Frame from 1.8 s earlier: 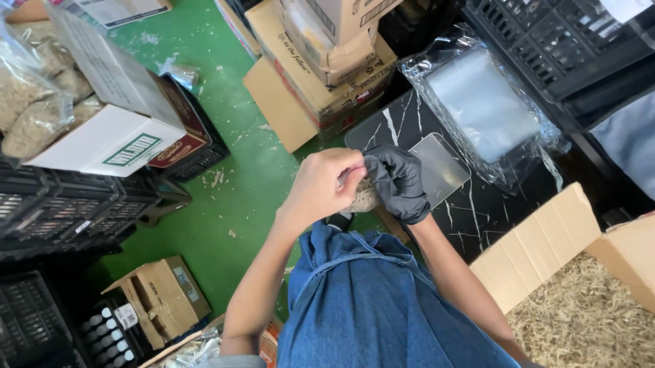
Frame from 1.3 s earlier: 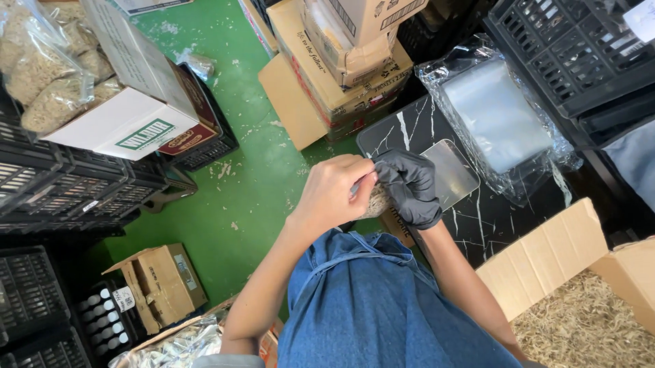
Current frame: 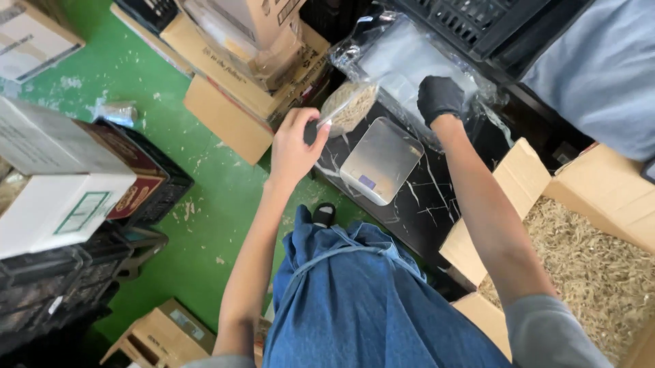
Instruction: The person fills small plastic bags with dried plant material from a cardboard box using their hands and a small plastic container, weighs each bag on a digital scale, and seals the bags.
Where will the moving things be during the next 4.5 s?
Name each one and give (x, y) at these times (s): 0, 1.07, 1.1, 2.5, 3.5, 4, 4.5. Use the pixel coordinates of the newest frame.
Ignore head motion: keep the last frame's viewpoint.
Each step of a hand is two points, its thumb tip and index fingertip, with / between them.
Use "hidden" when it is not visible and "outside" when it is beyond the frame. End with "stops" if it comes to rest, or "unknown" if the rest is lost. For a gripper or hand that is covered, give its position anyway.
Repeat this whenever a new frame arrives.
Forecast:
clear plastic zip bag: hidden (450, 163) (444, 152) (568, 289) (598, 342) (602, 359) (630, 318)
left hand: (327, 125)/(318, 118) (487, 219)/(482, 218) (487, 221)/(478, 220) (518, 334)/(510, 324) (613, 274)/(609, 273) (599, 283)/(589, 289) (585, 226)/(581, 220)
right hand: (423, 92)/(425, 94) (457, 224)/(474, 196) (458, 229)/(473, 202) (559, 223)/(552, 226) (612, 344)/(591, 285) (623, 356)/(613, 309) outside

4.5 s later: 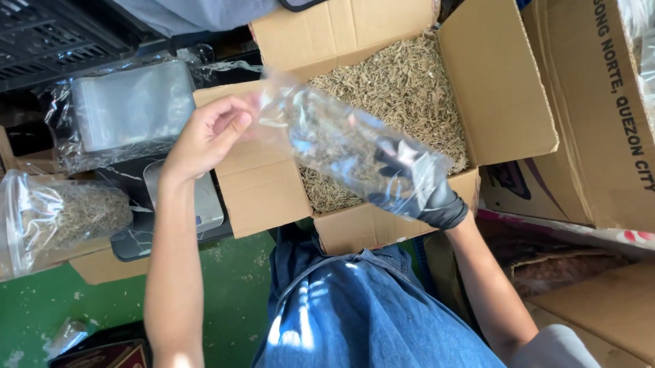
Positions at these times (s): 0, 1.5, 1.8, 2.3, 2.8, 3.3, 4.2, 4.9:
clear plastic zip bag: (353, 148) (207, 104) (200, 114) (292, 95) (334, 108) (331, 106) (328, 107) (305, 115)
left hand: (257, 118)/(253, 115) (221, 119)/(113, 42) (197, 134)/(99, 71) (310, 119)/(263, 62) (389, 136)/(366, 82) (378, 132)/(359, 86) (342, 140)/(307, 99) (317, 146)/(275, 113)
right hand: (413, 173)/(392, 147) (295, 153)/(295, 123) (298, 139)/(304, 127) (372, 97)/(377, 61) (375, 95)/(376, 53) (376, 103)/(353, 81) (360, 71)/(363, 33) (335, 108)/(334, 84)

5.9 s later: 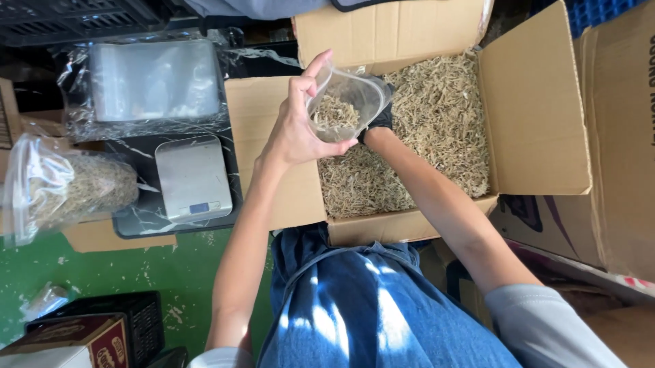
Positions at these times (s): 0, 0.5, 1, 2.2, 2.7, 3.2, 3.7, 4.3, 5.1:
clear plastic zip bag: (344, 108) (336, 111) (373, 102) (391, 107) (388, 111) (376, 107) (370, 108) (345, 108) (391, 118)
left hand: (353, 138)/(317, 97) (344, 136)/(308, 93) (382, 136)/(358, 82) (408, 140)/(399, 87) (413, 141)/(397, 87) (394, 149)/(375, 88) (381, 148)/(351, 81) (355, 150)/(315, 100) (390, 98)/(397, 88)
right hand: (371, 109)/(363, 91) (352, 86)/(356, 77) (447, 75)/(462, 47) (462, 98)/(456, 53) (396, 96)/(408, 112) (385, 126)/(388, 135) (397, 82)/(391, 68) (367, 142)/(378, 96) (455, 100)/(448, 69)

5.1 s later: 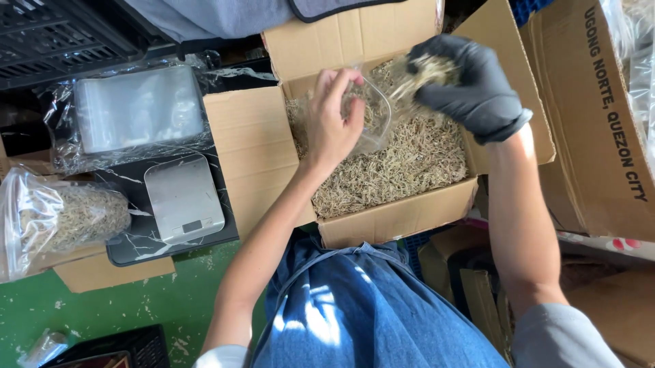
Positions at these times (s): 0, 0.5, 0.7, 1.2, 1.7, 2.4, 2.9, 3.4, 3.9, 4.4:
clear plastic zip bag: (360, 114) (346, 116) (350, 118) (332, 121) (324, 125) (338, 117) (361, 113) (342, 114) (330, 123) (328, 119)
left hand: (357, 97)/(361, 86) (334, 95)/(323, 106) (338, 95)/(328, 109) (320, 98)/(314, 123) (305, 101)/(301, 121) (329, 102)/(320, 123) (360, 89)/(348, 113) (335, 90)/(325, 113) (325, 96)/(314, 118) (311, 91)/(310, 110)
right hand: (416, 91)/(405, 63) (387, 100)/(387, 34) (379, 117)/(362, 45) (344, 119)/(338, 124) (310, 100)/(300, 102) (374, 162)/(366, 126) (424, 111)/(412, 82) (375, 86)/(368, 48) (333, 110)/(349, 120) (347, 87)/(330, 79)

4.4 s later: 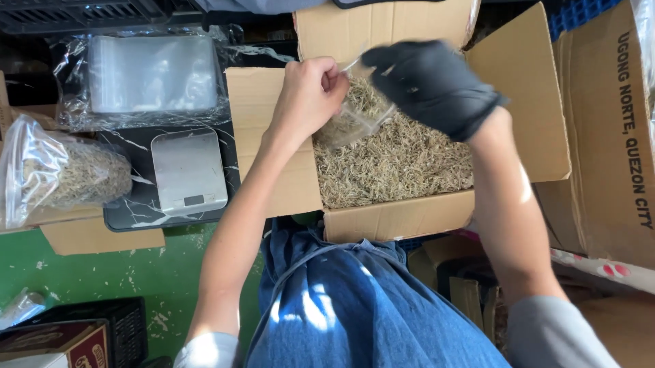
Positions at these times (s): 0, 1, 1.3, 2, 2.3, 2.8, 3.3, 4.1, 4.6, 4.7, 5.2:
clear plastic zip bag: (355, 110) (362, 108) (371, 108) (356, 113) (357, 114) (349, 114) (350, 105) (322, 67) (129, 147) (128, 156) (124, 160)
left hand: (342, 81)/(339, 99) (353, 85)/(339, 105) (364, 85)/(350, 102) (348, 82)/(335, 104) (354, 95)/(341, 117) (341, 83)/(337, 109) (340, 82)/(333, 105) (249, 81)/(256, 134) (93, 171)/(119, 192) (109, 174)/(131, 188) (64, 208)/(109, 223)
right hand: (382, 81)/(365, 70) (371, 175)/(360, 152) (423, 143)/(429, 105) (412, 62)/(413, 21) (364, 114)/(363, 97) (350, 114)/(357, 113) (372, 117)/(359, 106) (363, 71)/(336, 53) (147, 174)/(137, 136) (145, 185)/(125, 134) (147, 192)/(122, 101)

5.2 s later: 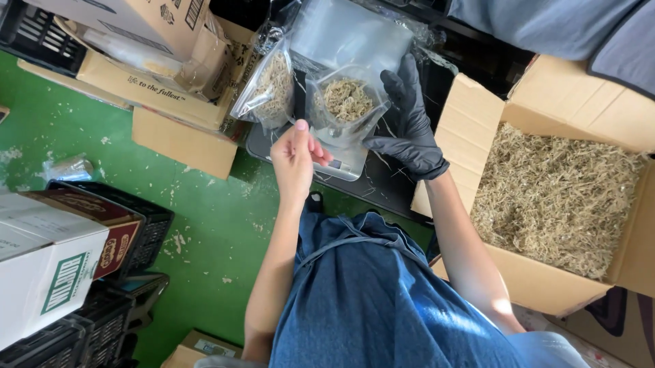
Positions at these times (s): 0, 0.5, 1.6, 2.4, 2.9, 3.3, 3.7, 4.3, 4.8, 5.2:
left hand: (303, 125)/(317, 154) (281, 128)/(301, 153) (282, 124)/(299, 150) (282, 122)/(299, 147) (283, 120)/(300, 146) (292, 124)/(307, 152) (327, 118)/(338, 146) (302, 118)/(316, 146) (368, 144)/(371, 176) (461, 180)/(447, 200)
right hand: (364, 144)/(409, 63) (364, 144)/(403, 69) (348, 94)/(328, 89) (352, 90)/(332, 92) (361, 76)/(335, 78) (386, 66)/(359, 64) (544, 117)/(541, 94) (402, 80)/(390, 83) (493, 81)/(496, 70) (475, 202)/(475, 192)

